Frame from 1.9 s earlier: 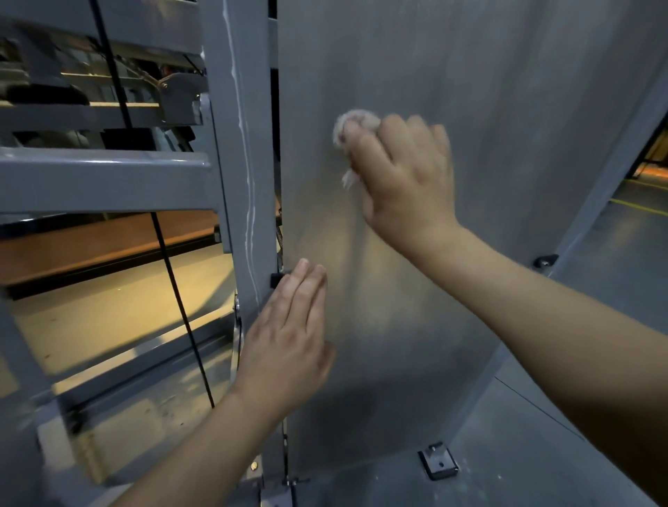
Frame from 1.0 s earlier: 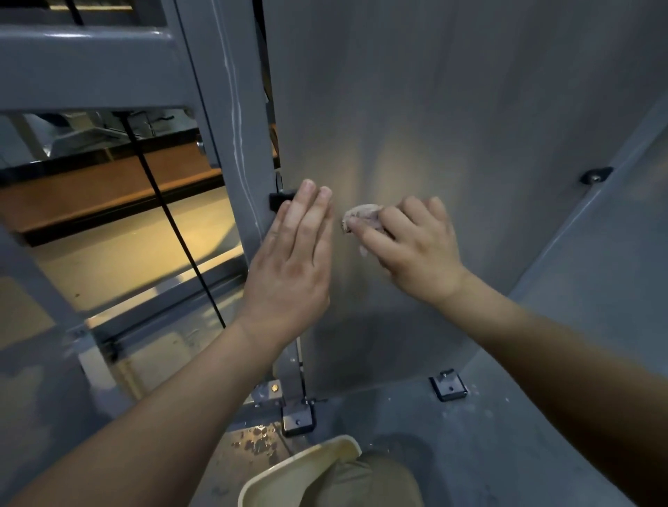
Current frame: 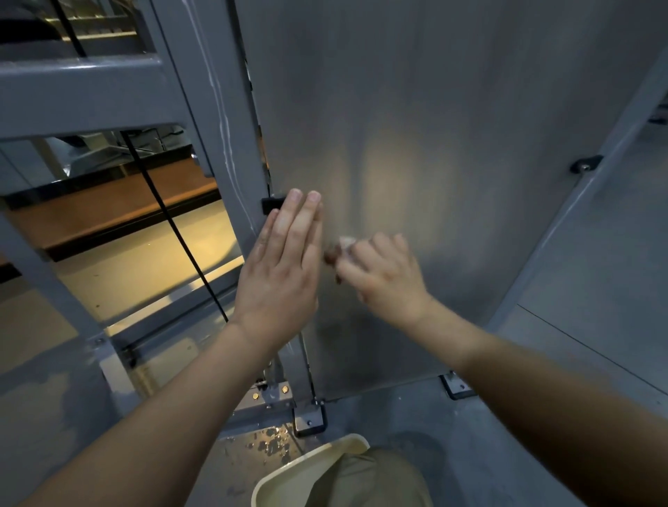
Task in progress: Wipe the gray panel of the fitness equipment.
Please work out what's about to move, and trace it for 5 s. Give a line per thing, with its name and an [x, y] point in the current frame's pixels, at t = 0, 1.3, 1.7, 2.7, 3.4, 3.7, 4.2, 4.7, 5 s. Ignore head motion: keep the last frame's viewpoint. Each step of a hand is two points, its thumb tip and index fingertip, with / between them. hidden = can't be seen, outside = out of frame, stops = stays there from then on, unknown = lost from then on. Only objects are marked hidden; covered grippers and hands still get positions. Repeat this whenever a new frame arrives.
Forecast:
small white rag: [340, 250] [442, 230] [461, 293] [496, 329] [491, 313] [507, 300] [529, 281] outside [628, 49]
left hand: [302, 259]/[310, 196] [358, 305]/[367, 258] [385, 303]/[385, 276] [515, 318]/[489, 317] [482, 300]/[482, 286] [498, 309]/[504, 272] [499, 278]/[502, 284] [491, 97]/[502, 67] [467, 84]/[488, 13]
right hand: [352, 259]/[337, 251] [450, 237]/[441, 226] [462, 297]/[454, 285] [511, 312]/[507, 318] [530, 304]/[529, 297] [514, 309]/[512, 297] [525, 288]/[532, 279] [662, 67]/outside [617, 86]/[657, 12]

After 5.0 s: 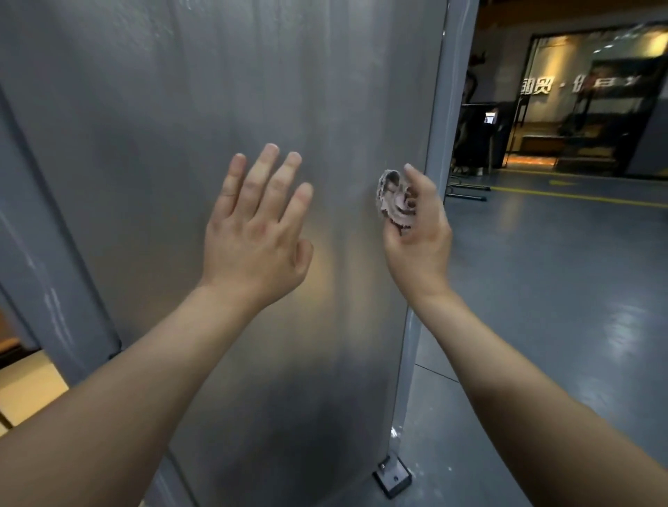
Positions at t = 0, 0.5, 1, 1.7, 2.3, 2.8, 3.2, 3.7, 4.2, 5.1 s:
small white rag: [396, 199] [424, 136] [377, 158] [388, 151] [364, 205] [354, 200] [346, 212] [355, 165] [360, 91] [372, 32]
left hand: [292, 231]/[295, 184] [294, 227]/[295, 180] [299, 223]/[295, 179] [297, 222]/[294, 180] [294, 223]/[295, 179] [296, 222]/[294, 179] [294, 221]/[294, 178] [261, 166]/[259, 108] [259, 169]/[259, 112] [261, 162]/[258, 112]
right hand: [399, 219]/[401, 179] [426, 143]/[423, 132] [390, 174]/[378, 154] [395, 153]/[391, 143] [373, 210]/[366, 202] [362, 207]/[349, 201] [357, 220]/[341, 211] [357, 175]/[341, 152] [378, 106]/[356, 82] [380, 38]/[368, 18]

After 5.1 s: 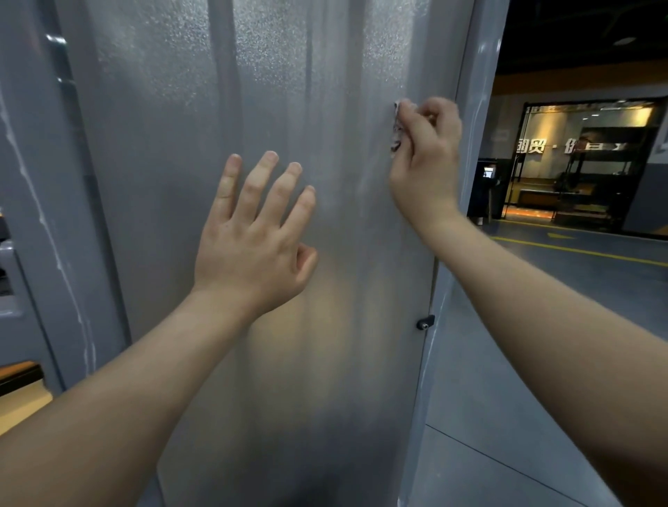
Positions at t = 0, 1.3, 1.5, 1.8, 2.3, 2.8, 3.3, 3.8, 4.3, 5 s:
small white rag: [400, 124] [344, 222] [379, 139] [344, 195] [334, 146] [292, 199] [260, 201] [246, 121] [221, 201] [210, 199]
left hand: [298, 231]/[296, 186] [294, 232]/[298, 183] [293, 233]/[297, 183] [291, 236]/[297, 183] [246, 223]/[245, 181] [238, 234]/[242, 189] [216, 250]/[206, 204] [206, 251]/[202, 219] [217, 279]/[215, 251] [218, 279]/[212, 251]
right hand: [407, 130]/[396, 113] [360, 227]/[342, 210] [393, 145]/[377, 126] [365, 200]/[345, 187] [350, 154]/[333, 134] [311, 213]/[289, 189] [281, 201]/[261, 187] [264, 135]/[247, 117] [247, 204]/[225, 189] [236, 200]/[215, 188]

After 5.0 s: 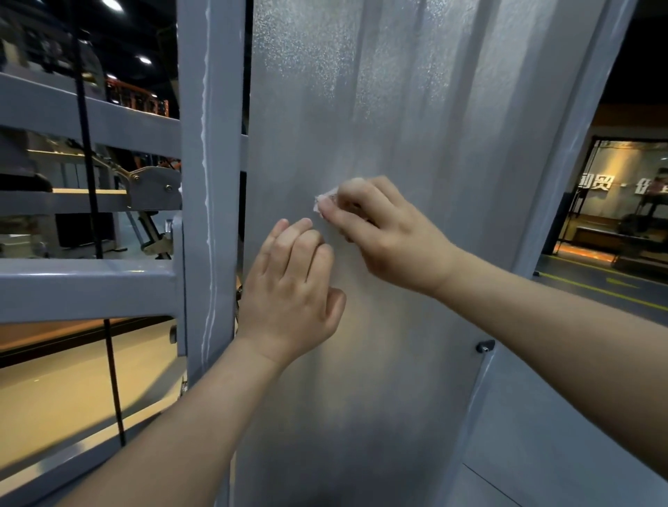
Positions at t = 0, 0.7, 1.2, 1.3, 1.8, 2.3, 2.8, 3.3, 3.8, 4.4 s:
small white rag: [327, 202] [429, 181] [413, 167] [337, 176] [379, 173] [465, 224] [462, 183] [400, 216] [422, 217] [486, 210]
left hand: [322, 272]/[316, 246] [330, 276]/[319, 254] [326, 276]/[318, 253] [323, 277]/[315, 253] [324, 277]/[319, 254] [361, 252]/[354, 228] stops
right hand: [350, 205]/[332, 192] [467, 190]/[454, 161] [413, 179]/[418, 161] [357, 193]/[348, 172] [385, 180]/[383, 170] [469, 215]/[473, 210] [466, 194]/[471, 167] [398, 243]/[392, 205] [432, 226]/[421, 203] [499, 235]/[490, 205]

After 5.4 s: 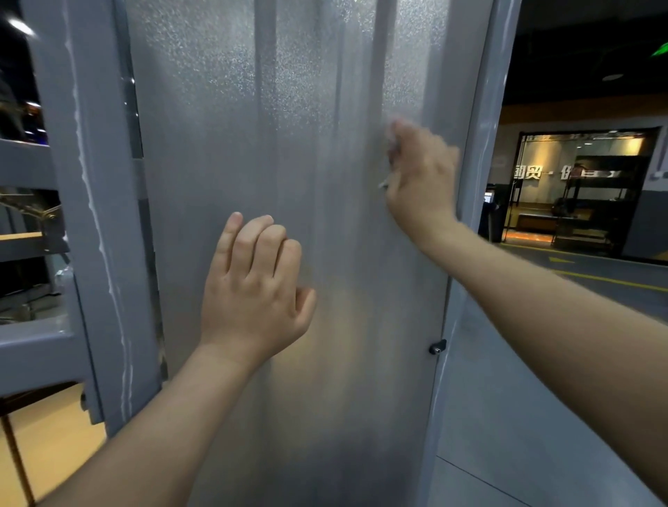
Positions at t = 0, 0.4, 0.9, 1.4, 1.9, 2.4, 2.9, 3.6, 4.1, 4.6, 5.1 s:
small white rag: [394, 146] [384, 163] [326, 265] [357, 214] [376, 149] [291, 200] [253, 198] [339, 196] [365, 223] [308, 271] [282, 339]
left hand: [290, 273]/[279, 252] [289, 275]/[279, 254] [293, 273]/[279, 254] [275, 280]/[274, 258] [259, 280]/[257, 265] [257, 286]/[258, 272] [256, 291]/[261, 283] [256, 367]/[256, 324] [254, 374]/[251, 337] [247, 381]/[252, 342] [238, 426]/[242, 383]
right hand: [400, 173]/[389, 137] [396, 191]/[384, 153] [343, 272]/[318, 252] [377, 224]/[349, 207] [389, 164]/[372, 130] [310, 216]/[279, 200] [283, 190]/[244, 193] [349, 218]/[329, 186] [372, 250]/[356, 219] [327, 291]/[295, 261] [306, 331]/[268, 330]

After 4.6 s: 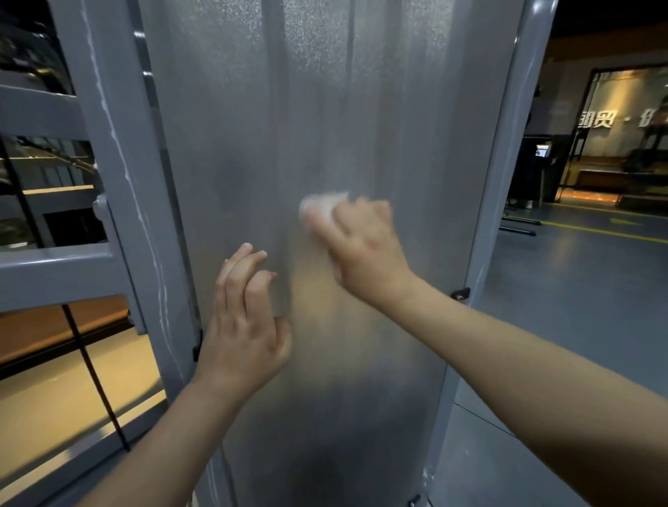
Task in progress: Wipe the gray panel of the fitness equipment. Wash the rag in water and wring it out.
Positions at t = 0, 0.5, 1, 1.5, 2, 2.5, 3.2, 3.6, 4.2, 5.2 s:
small white rag: [323, 209] [298, 273] [278, 276] [240, 241] [338, 405] [351, 470] outside outside outside outside
left hand: [266, 308]/[270, 274] [259, 347]/[262, 311] [252, 381]/[259, 359] [240, 403]/[246, 399] [301, 430]/[305, 416] [335, 467]/[341, 468] outside outside outside outside
right hand: [342, 229]/[310, 198] [321, 267]/[286, 266] [295, 270]/[264, 272] [273, 247]/[231, 240] [335, 400]/[332, 389] [363, 439]/[364, 459] outside outside outside outside

